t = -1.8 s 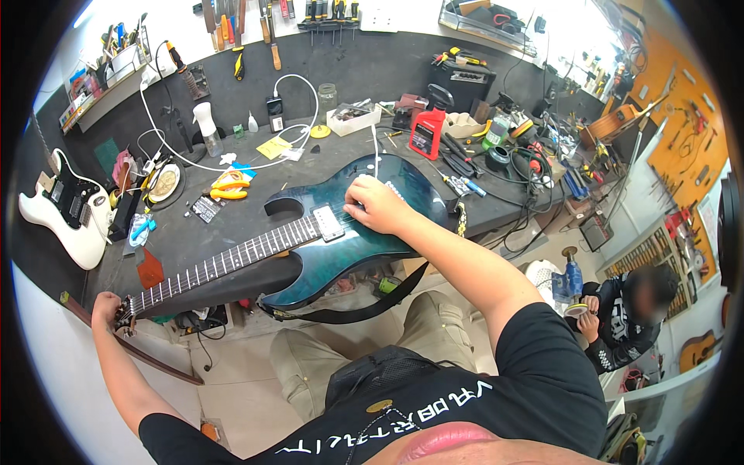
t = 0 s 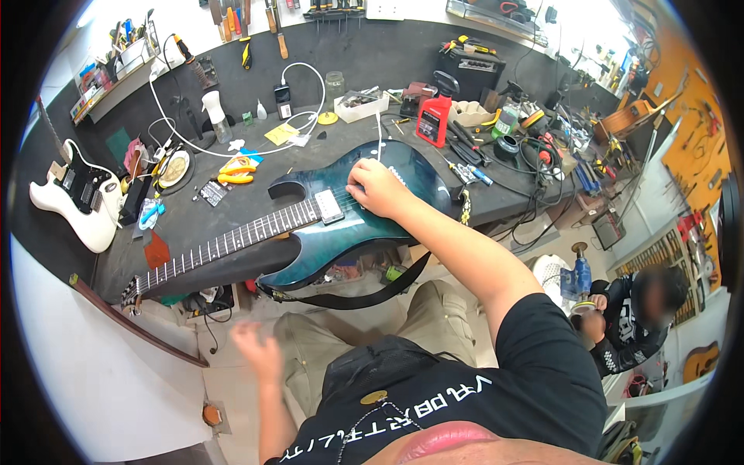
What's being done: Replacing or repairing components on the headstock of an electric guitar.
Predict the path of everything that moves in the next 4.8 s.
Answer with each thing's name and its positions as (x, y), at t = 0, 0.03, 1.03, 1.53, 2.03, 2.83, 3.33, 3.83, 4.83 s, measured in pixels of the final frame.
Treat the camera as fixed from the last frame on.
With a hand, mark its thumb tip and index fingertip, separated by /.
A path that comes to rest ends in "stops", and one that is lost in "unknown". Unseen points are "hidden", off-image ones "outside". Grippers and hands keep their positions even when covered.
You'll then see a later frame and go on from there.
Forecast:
teal electric guitar: (307, 212) (307, 212) (307, 212) (299, 203) (287, 192) (256, 208) (235, 201) stops
left hand: (265, 334)/(257, 325) (282, 339)/(275, 329) (262, 297)/(259, 290) (185, 238)/(185, 234) (189, 229)/(192, 221) (179, 240)/(165, 235) (179, 247)/(161, 244) (184, 260)/(166, 251) (184, 256)/(162, 243)
right hand: (350, 191)/(355, 187) (350, 191)/(354, 187) (396, 272)/(405, 274) (348, 298)/(346, 293) (305, 303)/(305, 296) (210, 230)/(198, 199) (211, 183)/(208, 177) (215, 199)/(214, 190) (206, 171)/(211, 173)

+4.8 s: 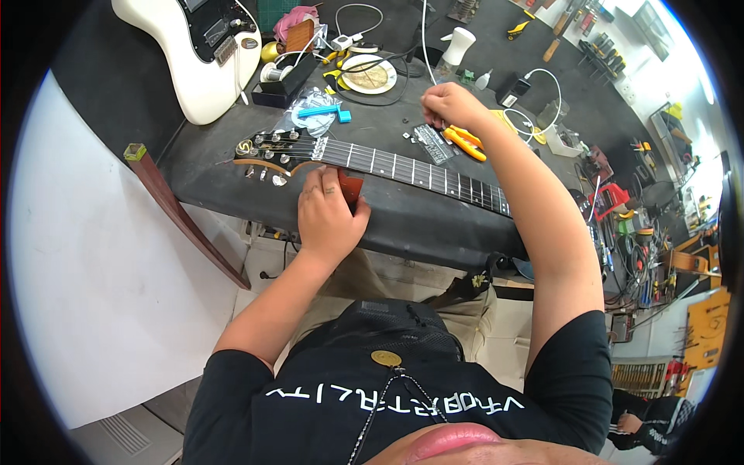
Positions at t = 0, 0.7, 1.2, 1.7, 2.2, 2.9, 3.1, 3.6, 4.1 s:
small square metal nut clamp: (406, 135) (402, 132) (398, 128) (392, 216) (368, 208) (377, 211) (374, 209) (310, 144) (313, 150)
left hand: (358, 198)/(333, 167) (360, 201)/(332, 170) (343, 226)/(325, 187) (389, 227)/(393, 203) (353, 207)/(371, 207) (357, 209)/(366, 207) (355, 208)/(364, 205) (297, 144)/(305, 136) (300, 151)/(308, 144)
right hand: (422, 109)/(423, 114) (409, 140)/(407, 133) (405, 126)/(408, 127) (408, 211)/(394, 212) (404, 221)/(395, 212) (404, 223)/(403, 216) (406, 225)/(405, 216) stops

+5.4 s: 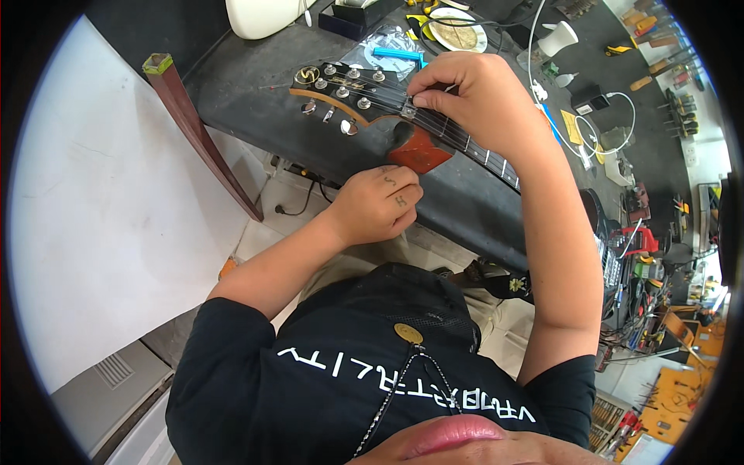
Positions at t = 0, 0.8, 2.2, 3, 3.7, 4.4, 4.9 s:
small square metal nut clamp: hidden hidden hidden hidden (508, 138) (487, 160) (405, 84)
left hand: (408, 201)/(416, 195) (408, 204)/(417, 196) (402, 202)/(413, 196) (401, 204)/(409, 195) (467, 174)/(475, 156) (474, 159)/(488, 151) (402, 94)/(405, 81)
right hand: (424, 97)/(419, 86) (417, 96)/(427, 89) (416, 100)/(425, 96) (492, 119)/(488, 108) (525, 148)/(515, 133) (502, 171)/(502, 152) (506, 90)/(508, 78)

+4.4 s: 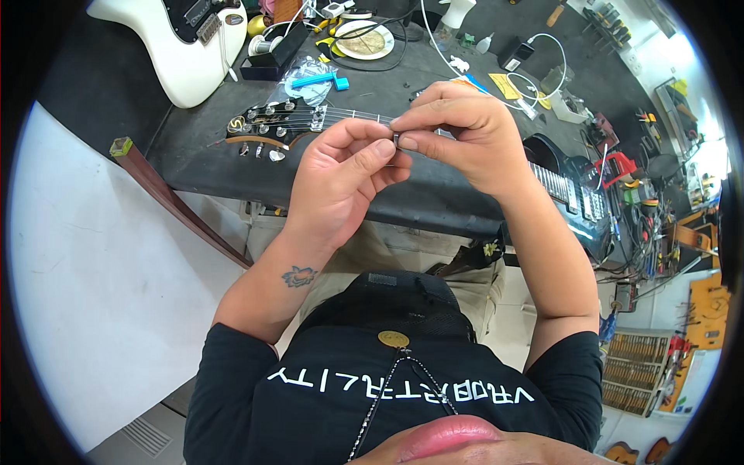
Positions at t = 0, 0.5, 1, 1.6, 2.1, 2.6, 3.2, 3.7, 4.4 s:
small square metal nut clamp: (395, 139) (306, 104) (314, 112) stops
small black clamp screw: hidden (407, 84) (371, 96) (317, 119) (316, 125) (319, 121) (320, 124) hidden hidden
left hand: (376, 142)/(387, 131) (303, 113)/(302, 102) (309, 132)/(311, 119) (283, 141)/(281, 133) (336, 207)/(340, 200) stops
right hand: (406, 142)/(398, 126) (411, 73)/(411, 63) (417, 102)/(415, 96) (333, 116)/(324, 111) (329, 119)/(322, 113) (332, 121)/(324, 114) (334, 119)/(327, 112) (324, 118)/(336, 105) (316, 126)/(338, 115)

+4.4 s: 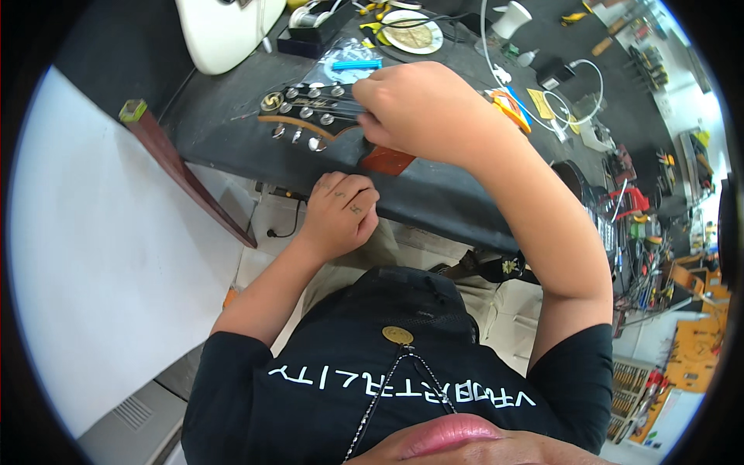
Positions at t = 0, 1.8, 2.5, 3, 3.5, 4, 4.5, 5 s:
right hand: (363, 118)/(387, 109) (394, 103)/(379, 92) (386, 98)/(376, 90) (389, 99)/(376, 89) (384, 93)/(360, 83) (371, 92)/(355, 79) (378, 98)/(386, 89) (369, 89)/(385, 90)

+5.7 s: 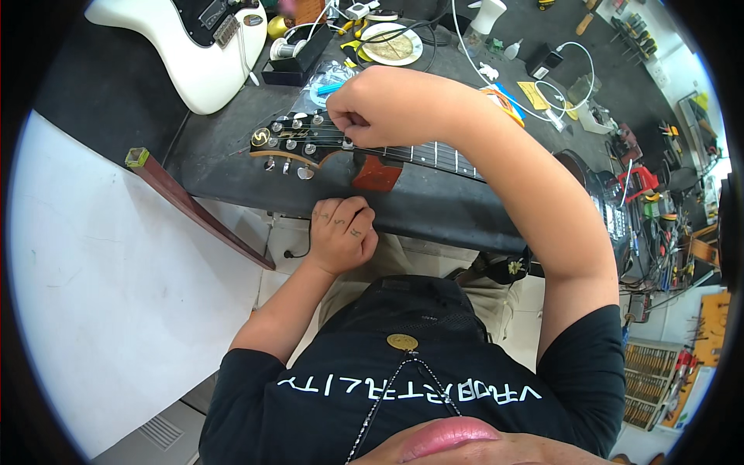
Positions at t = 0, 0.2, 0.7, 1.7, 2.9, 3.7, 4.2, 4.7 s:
hex screwdriver with black and yellow handle: hidden hidden hidden hidden (638, 144) (332, 65) (336, 71) (330, 72)
left hand: (366, 223)/(370, 214) (365, 223)/(370, 214) (356, 221)/(363, 211) (339, 213)/(342, 201) (339, 144)/(343, 121) (349, 111)/(355, 94) (348, 117)/(354, 115) (347, 117)/(361, 101)
right hand: (354, 130)/(356, 126) (357, 128)/(364, 122) (349, 153)/(356, 142) (527, 310)/(531, 305) (649, 161)/(649, 139) (322, 31)/(287, 7) (309, 49)/(282, 19) (314, 66)/(286, 39)

